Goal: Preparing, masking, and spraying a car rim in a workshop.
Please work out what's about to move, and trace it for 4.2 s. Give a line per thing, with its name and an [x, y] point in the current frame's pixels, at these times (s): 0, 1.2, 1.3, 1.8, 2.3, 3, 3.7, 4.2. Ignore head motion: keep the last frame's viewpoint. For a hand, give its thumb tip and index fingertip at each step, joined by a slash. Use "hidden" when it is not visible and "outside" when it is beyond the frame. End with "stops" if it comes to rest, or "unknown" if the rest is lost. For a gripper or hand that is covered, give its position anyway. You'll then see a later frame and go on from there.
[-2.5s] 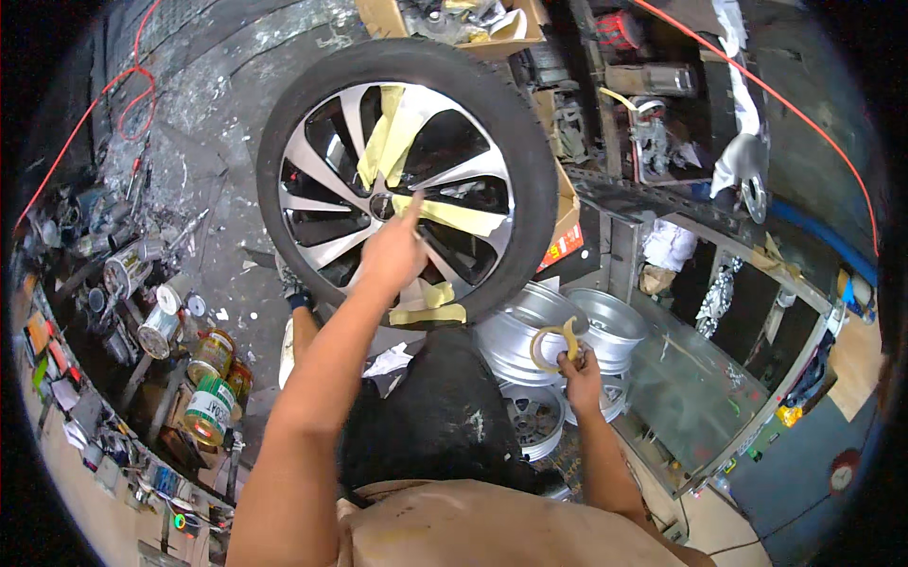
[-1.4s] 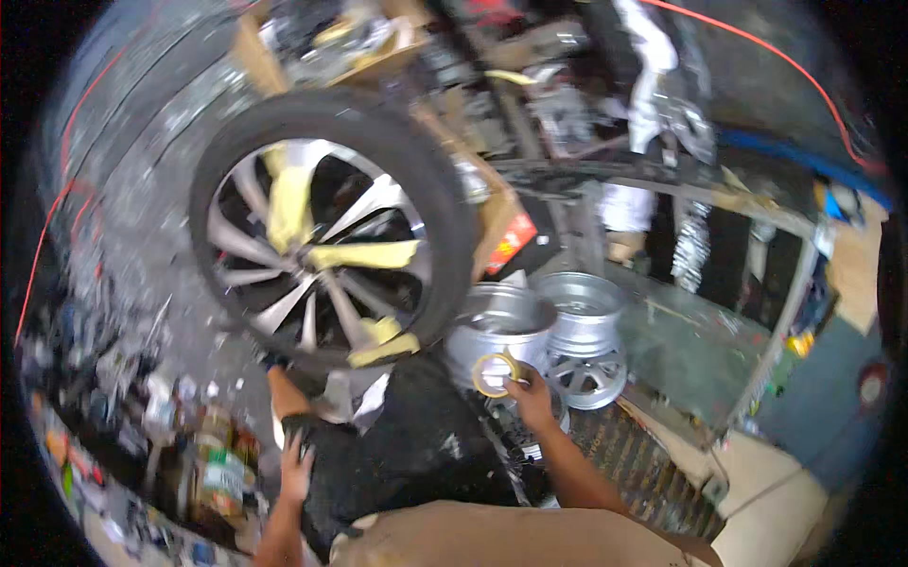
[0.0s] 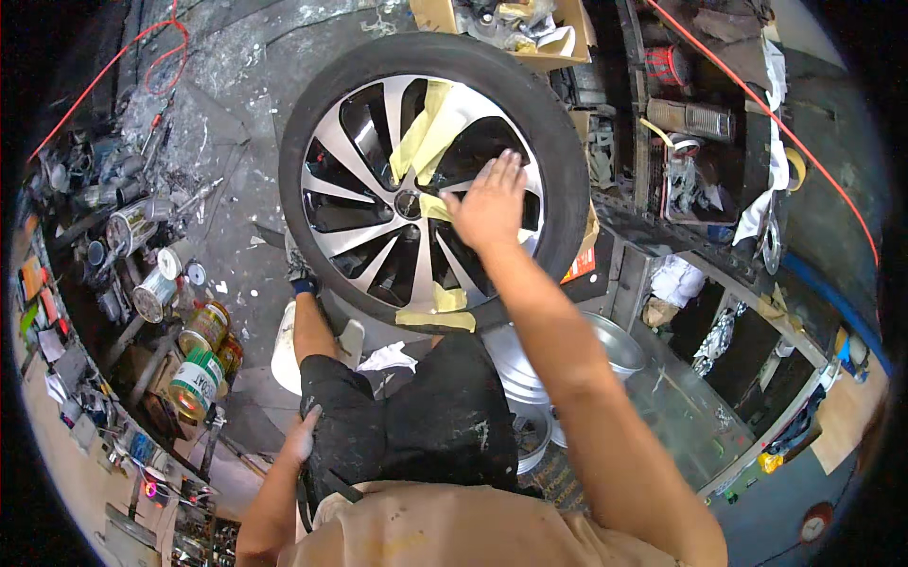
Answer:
left hand: [315, 406]/[314, 408] [294, 388]/[290, 352] [279, 389]/[285, 361] [227, 420]/[227, 414] [202, 397]/[210, 395] [135, 374]/[144, 373] [203, 357]/[204, 356] [37, 270]/[45, 271]
right hand: [444, 191]/[492, 155] [347, 415]/[370, 402] [355, 436]/[361, 412] [400, 414]/[413, 398] [419, 311]/[412, 290] unknown

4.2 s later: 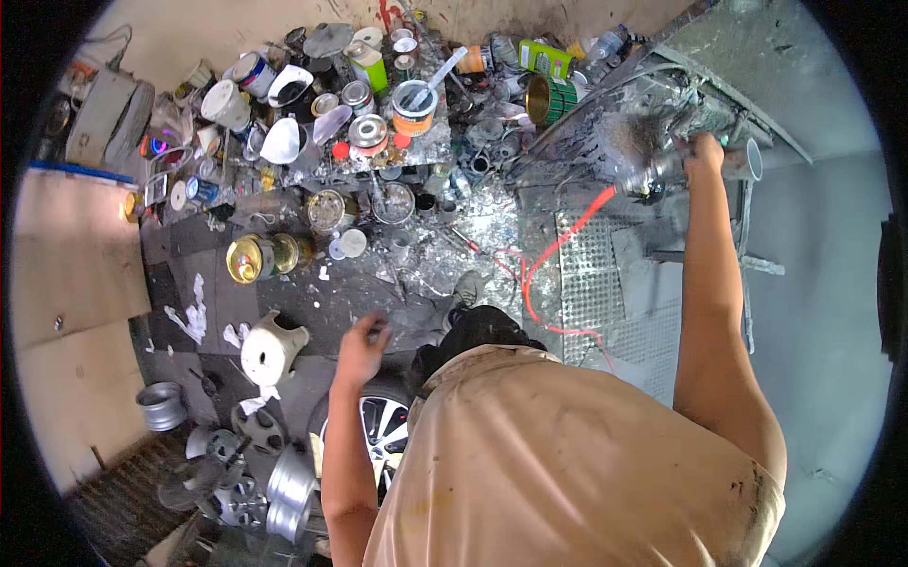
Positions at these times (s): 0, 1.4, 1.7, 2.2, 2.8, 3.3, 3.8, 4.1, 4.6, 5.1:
spray gun with light grey cup: [712, 157] [565, 218] [575, 211] [628, 255] [548, 205] [515, 189] stops
red air hose: [546, 255] [541, 362] [552, 337] [580, 284] [581, 391] [636, 408] [581, 356] [578, 312] [560, 316] [559, 341]
green and white Hanscoat can: [254, 258] [254, 258] [254, 258] [254, 258] [254, 258] [254, 258] [254, 258] [254, 258] [265, 235] [297, 257]
left hand: [413, 311]/[410, 296] [534, 332]/[530, 324] [534, 324]/[528, 312] [559, 316]/[555, 305] [493, 353]/[485, 357] [506, 357]/[497, 357] [470, 345]/[460, 350] [458, 320]/[450, 325] [411, 316]/[408, 321] [418, 322]/[413, 327]
right hand: [749, 147]/[750, 142] [528, 245]/[545, 220] [544, 245]/[553, 226] [617, 261]/[620, 259] [539, 228]/[540, 228] [523, 203]/[528, 202] [485, 280]/[491, 275] [403, 265]/[413, 260] [272, 246]/[271, 231] [313, 250]/[321, 240]

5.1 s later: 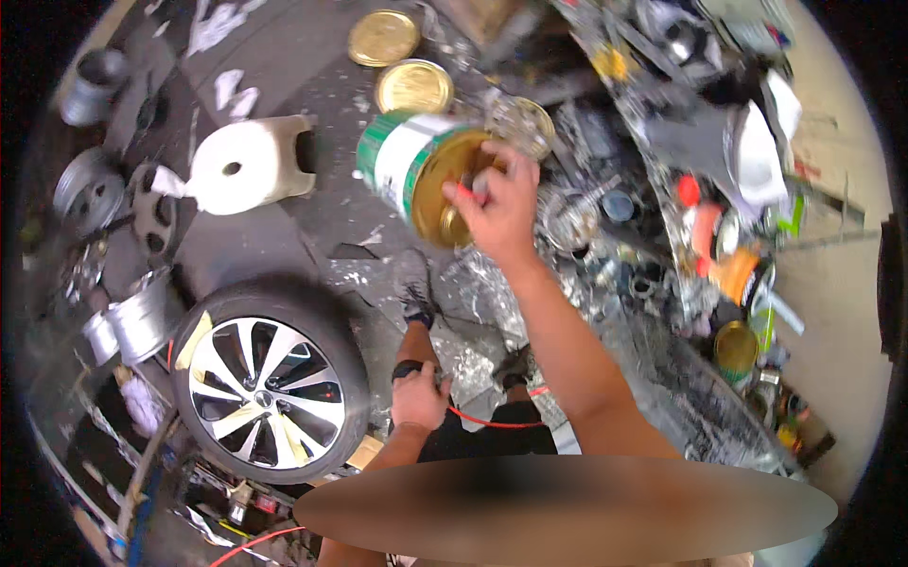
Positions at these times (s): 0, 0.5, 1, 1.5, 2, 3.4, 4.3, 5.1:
spray gun with metal cup of black paint: [574, 247] [574, 247] [574, 247] [574, 247] [574, 247] [572, 252] [702, 453] [699, 553]
red air hose: [491, 424] [505, 445] [503, 451] [502, 451] [511, 439] [480, 432] [565, 452] [576, 550]
green and white Hanscoat can: [426, 173] [580, 378] [585, 396] [570, 374] [568, 356] [424, 181] stops
left hand: [451, 382]/[434, 374] [464, 390]/[447, 381] [467, 395]/[453, 386] [465, 398]/[451, 389] [461, 390]/[446, 383] [435, 388]/[425, 382] [557, 436]/[550, 422] [552, 555]/[555, 546]
right hand: [453, 186]/[487, 195] [596, 358]/[600, 347] [608, 361]/[607, 359] [604, 343]/[596, 345] [572, 352]/[579, 350] [541, 257]/[544, 261] [651, 440]/[672, 427] [663, 542]/[688, 538]

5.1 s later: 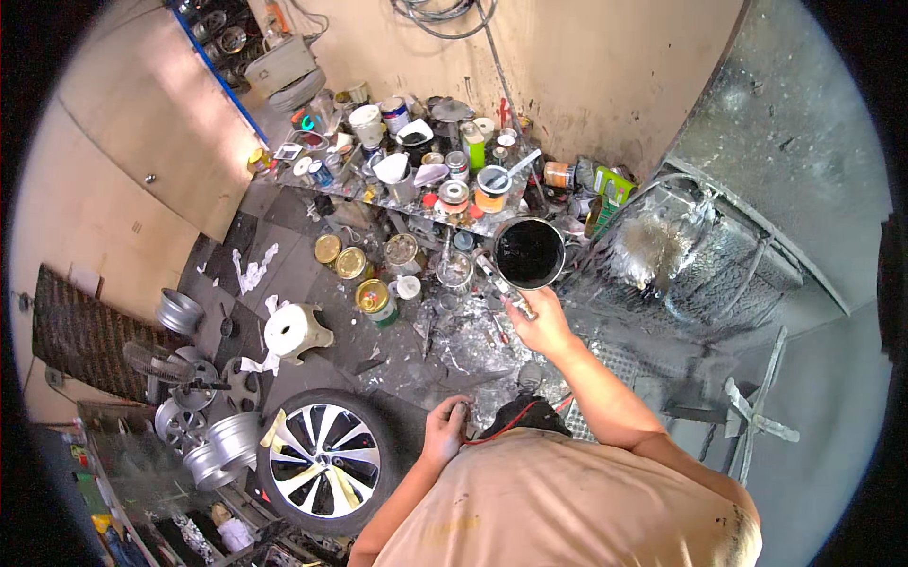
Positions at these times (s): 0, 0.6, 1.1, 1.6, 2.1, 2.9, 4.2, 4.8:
spray gun with metal cup of black paint: [518, 269] [464, 339] [551, 302] [578, 254] [594, 237] [688, 282] [726, 363] [537, 457]
red air hose: [519, 415] [504, 453] [469, 455] hidden hidden [544, 452] [641, 475] outside
left hand: [463, 404]/[471, 403] [456, 429]/[463, 426] [452, 413]/[459, 410] [470, 402]/[476, 401] [479, 382]/[485, 378] [560, 407]/[556, 420] [645, 429]/[651, 418] [577, 478]/[572, 470]
right hand: [507, 307]/[504, 279] [462, 368]/[463, 337] [515, 346]/[512, 317] [533, 300]/[529, 281] [545, 293]/[559, 259] [648, 309]/[659, 293] [671, 379]/[680, 361] [540, 470]/[535, 454]

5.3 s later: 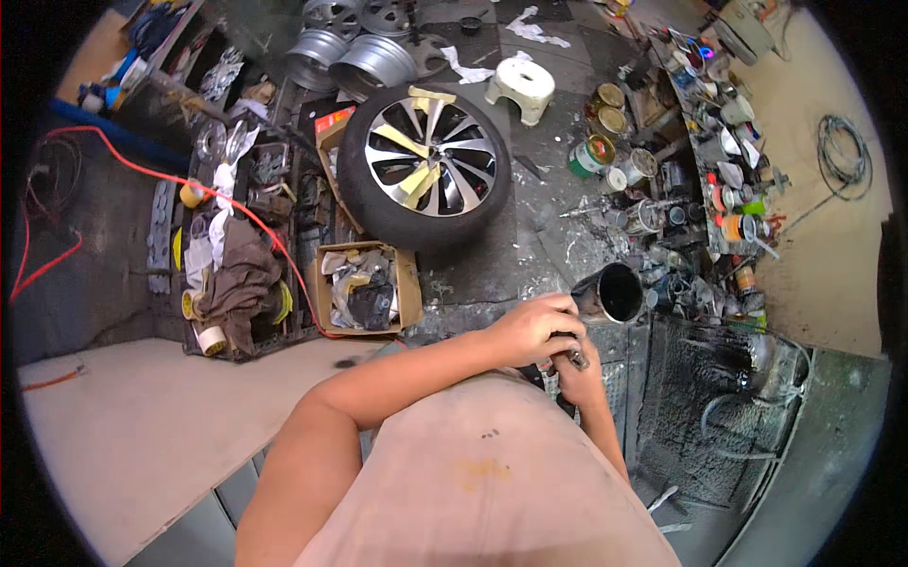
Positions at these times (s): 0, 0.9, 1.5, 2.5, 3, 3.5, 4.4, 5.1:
spray gun with metal cup of black paint: [593, 312] [618, 248] [611, 240] [601, 213] [555, 191] [528, 195] [472, 201] [463, 188]
red air hose: [248, 215] [269, 201] [336, 167] [656, 324] [607, 290] [541, 246] [485, 245] [483, 256]
left hand: [572, 346]/[578, 338] [613, 280]/[615, 270] [511, 248]/[512, 250] [608, 293]/[603, 286] [567, 268]/[568, 250] [539, 256]/[538, 245] [483, 244]/[485, 238] [496, 265]/[495, 262]
right hand: [555, 351]/[552, 327] [592, 296]/[587, 277] [615, 286]/[596, 261] [606, 247]/[589, 221] [546, 214]/[535, 193] [502, 195]/[500, 187] [463, 207]/[456, 193] [456, 197]/[453, 186]

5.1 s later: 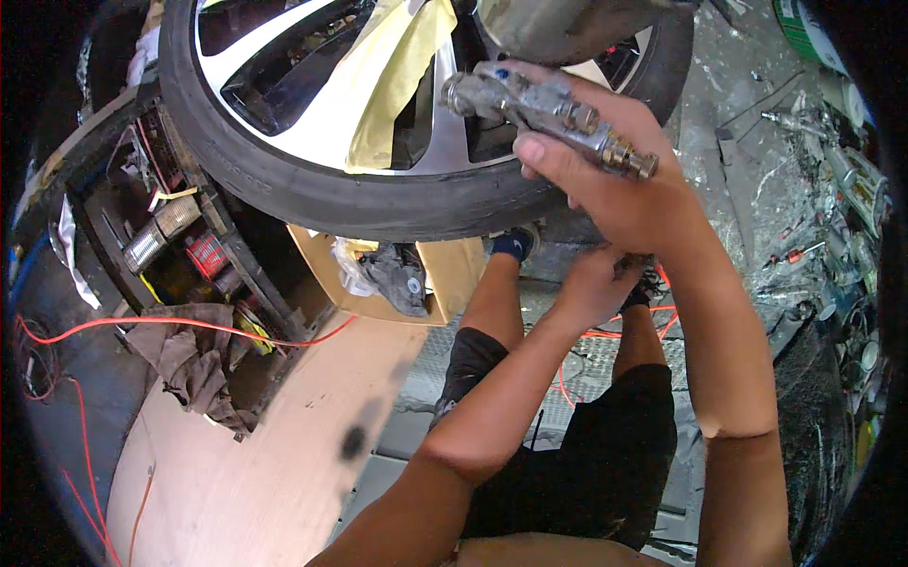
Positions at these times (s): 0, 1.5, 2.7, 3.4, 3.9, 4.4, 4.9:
spray gun with metal cup of black paint: [553, 85] [539, 68] [528, 71] [690, 56] [767, 409] [704, 448] [718, 440]
red air hose: [603, 333] [603, 324] [602, 314] [622, 332] [696, 400] [650, 376] [655, 382]
left hand: [637, 265]/[637, 250] [636, 260]/[638, 246] [642, 258]/[641, 243] [648, 262]/[648, 248] [425, 118]/[421, 108] outside [285, 168]/[283, 158]
right hand: [521, 147]/[505, 73] [505, 142]/[488, 63] [496, 155]/[471, 79] [649, 117]/[636, 52] [718, 429]/[733, 409] [664, 463]/[682, 445] [675, 458]/[696, 433]

